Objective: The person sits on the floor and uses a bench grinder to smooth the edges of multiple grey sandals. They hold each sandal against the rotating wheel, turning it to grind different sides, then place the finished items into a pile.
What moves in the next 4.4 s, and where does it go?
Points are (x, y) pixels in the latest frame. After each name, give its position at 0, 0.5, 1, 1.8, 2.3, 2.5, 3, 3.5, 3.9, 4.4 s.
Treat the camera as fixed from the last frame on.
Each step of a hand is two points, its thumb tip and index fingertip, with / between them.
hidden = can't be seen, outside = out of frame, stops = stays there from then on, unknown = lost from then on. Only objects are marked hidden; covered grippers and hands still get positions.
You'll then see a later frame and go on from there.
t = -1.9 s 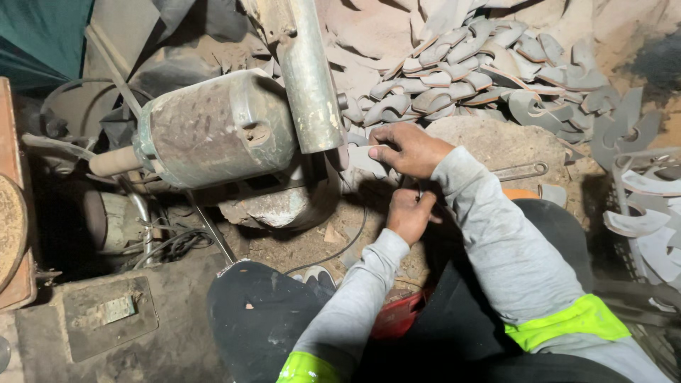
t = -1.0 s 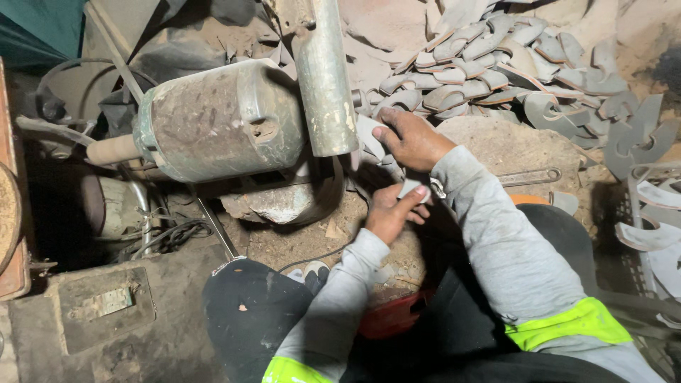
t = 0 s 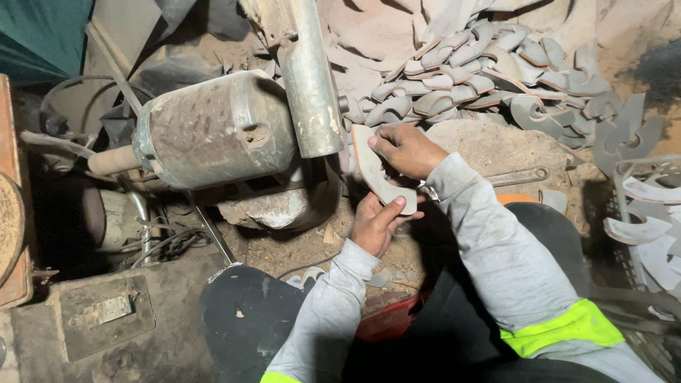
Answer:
curved grey sandal piece with orange-striped edge: (375, 176) (382, 189) (384, 181) (391, 204) (379, 170) (378, 175) (384, 212) (382, 218) (407, 236) (417, 189)
left hand: (400, 198)/(405, 186) (413, 213)/(421, 200) (411, 201)/(422, 191) (424, 232)/(434, 217) (411, 195)/(426, 187) (413, 200)/(425, 192) (380, 254)/(377, 237) (386, 277)/(384, 265) (407, 256)/(400, 241) (448, 228)/(450, 228)
right hand: (371, 142)/(378, 147) (374, 153)/(377, 149) (374, 138)/(385, 142) (383, 170)/(386, 169) (370, 132)/(381, 132) (368, 135)/(376, 122) (411, 207)/(400, 197) (430, 209)/(415, 196) (428, 250)/(403, 218) (401, 164)/(401, 163)

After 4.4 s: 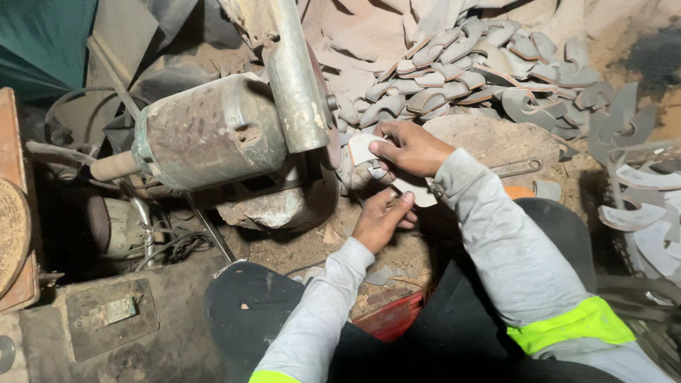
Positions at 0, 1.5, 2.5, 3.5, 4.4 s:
curved grey sandal piece with orange-striped edge: (385, 168) (376, 169) (356, 139) (353, 123) (390, 166)
left hand: (409, 196)/(413, 199) (422, 196)/(423, 193) (435, 142)/(439, 133) (375, 174)/(383, 170) (420, 200)/(418, 202)
right hand: (372, 149)/(373, 150) (373, 144)/(389, 147) (359, 132)/(371, 128) (357, 119)/(366, 113) (391, 157)/(379, 137)

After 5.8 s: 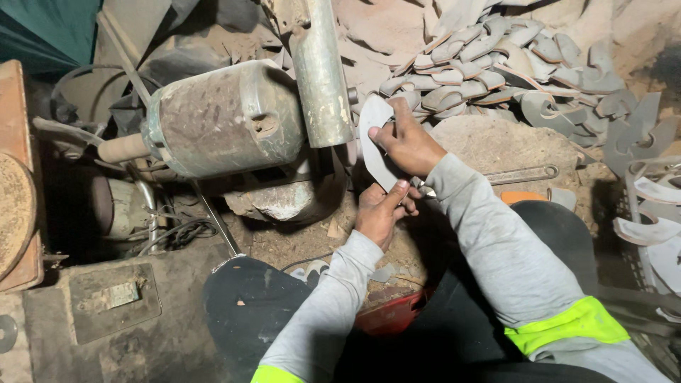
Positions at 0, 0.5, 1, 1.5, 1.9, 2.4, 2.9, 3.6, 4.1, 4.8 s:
curved grey sandal piece with orange-striped edge: (373, 147) (368, 135) (372, 154) (385, 165) (375, 164) (371, 136) (368, 133) (366, 152) (365, 158) (370, 144)
left hand: (404, 181)/(409, 185) (397, 167)/(404, 170) (411, 187)/(416, 189) (382, 205)/(379, 197) (382, 202)/(360, 173) (376, 180)/(372, 180) (376, 174)/(372, 160) (372, 173)/(371, 161) (376, 196)/(371, 176) (382, 191)/(376, 168)
right hand: (372, 132)/(383, 110) (366, 116)/(377, 95) (366, 139)/(376, 108) (403, 146)/(404, 124) (385, 152)/(385, 139) (375, 153)/(377, 127) (369, 148)/(372, 123) (368, 145)/(370, 118) (368, 165)/(369, 140) (375, 158)/(375, 138)

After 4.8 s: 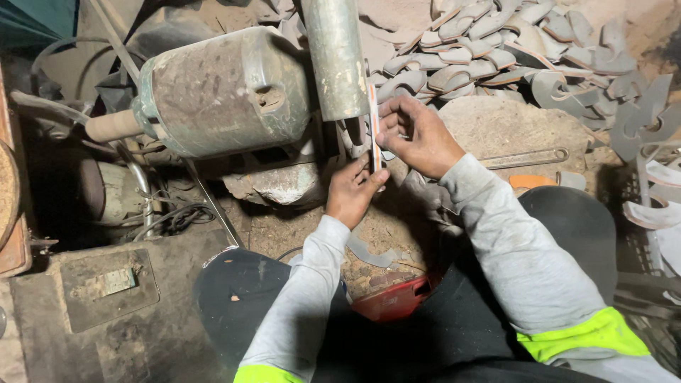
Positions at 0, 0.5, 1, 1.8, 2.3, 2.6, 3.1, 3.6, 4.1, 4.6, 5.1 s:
curved grey sandal piece with orange-striped edge: (375, 126) (370, 136) (375, 165) (384, 149) (385, 174) (394, 158) (386, 141) (374, 125) (381, 139) (375, 141) (374, 142)
left hand: (386, 174)/(379, 151) (379, 165)/(377, 153) (392, 207)/(378, 178) (380, 190)/(365, 161) (376, 205)/(363, 176) (385, 200)/(369, 172) (395, 186)/(378, 156) (381, 172)/(380, 146) (383, 182)/(374, 155) (381, 173)/(380, 147) (381, 178)/(380, 150)
right hand: (380, 140)/(379, 120) (373, 128)/(376, 106) (386, 182)/(380, 156) (390, 167)/(382, 136) (397, 182)/(382, 155) (409, 165)/(393, 119) (399, 139)/(410, 120) (376, 137)/(379, 120) (380, 149)/(386, 126) (377, 134)/(380, 114) (376, 139)/(379, 123)

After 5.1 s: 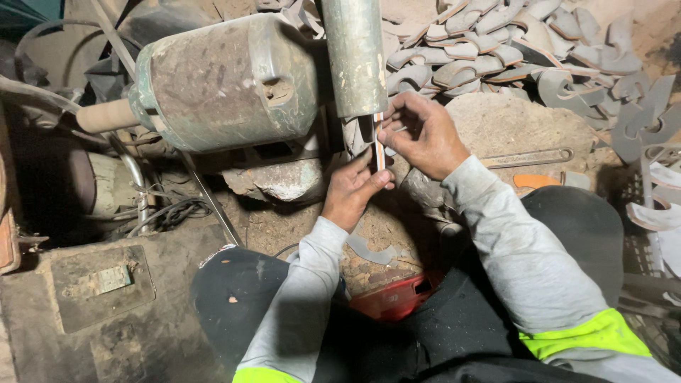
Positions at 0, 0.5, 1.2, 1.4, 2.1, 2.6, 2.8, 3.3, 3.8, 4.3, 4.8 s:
curved grey sandal piece with orange-striped edge: (379, 138) (386, 150) (380, 141) (380, 141) (378, 164) (380, 150) (379, 155) (375, 164) (405, 181) (378, 222) (355, 212)
left hand: (385, 175)/(383, 146) (386, 193)/(369, 160) (385, 173)/(386, 143) (386, 171)/(388, 144) (385, 206)/(386, 188) (388, 188)/(389, 165) (388, 196)/(393, 183) (377, 200)/(352, 180) (367, 204)/(360, 190) (362, 206)/(348, 191) (338, 224)/(346, 211)
right hand: (382, 135)/(385, 119) (393, 157)/(395, 133) (384, 128)/(389, 106) (383, 129)/(387, 107) (380, 169)/(382, 154) (385, 144)/(388, 125) (384, 155)/(387, 139) (398, 172)/(391, 155) (423, 183)/(398, 164) (399, 211)/(398, 195) (368, 203)/(373, 212)

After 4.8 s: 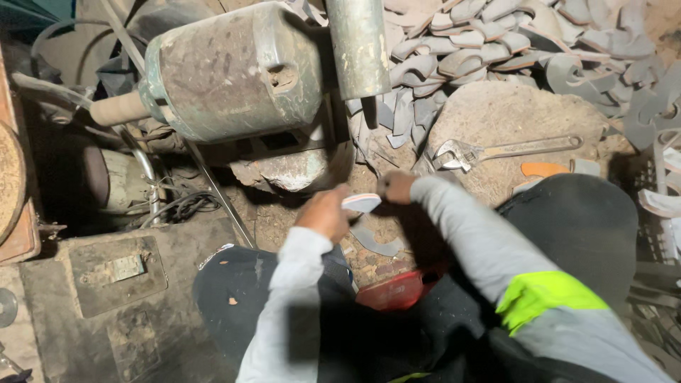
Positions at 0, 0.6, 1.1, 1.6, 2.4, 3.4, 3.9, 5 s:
curved grey sandal piece with orange-striped edge: (361, 202) (138, 315) hidden hidden hidden hidden hidden hidden
curved flat grey sandal piece: (376, 245) (361, 243) (377, 214) (441, 135) (416, 108) (416, 114) (428, 138) (398, 86)
left hand: (344, 214)/(352, 202) (158, 320)/(147, 322) (252, 329)/(246, 320) (433, 197)/(425, 176) (456, 157)/(455, 175) (451, 163)/(452, 176) (442, 178)/(417, 163) (488, 86)/(495, 66)
right hand: (374, 195)/(379, 203) (372, 252)/(369, 240) (370, 199)/(369, 191) (408, 103)/(408, 105) (384, 89)/(386, 89) (388, 90)/(387, 88) (404, 104)/(410, 98) (392, 97)/(403, 89)

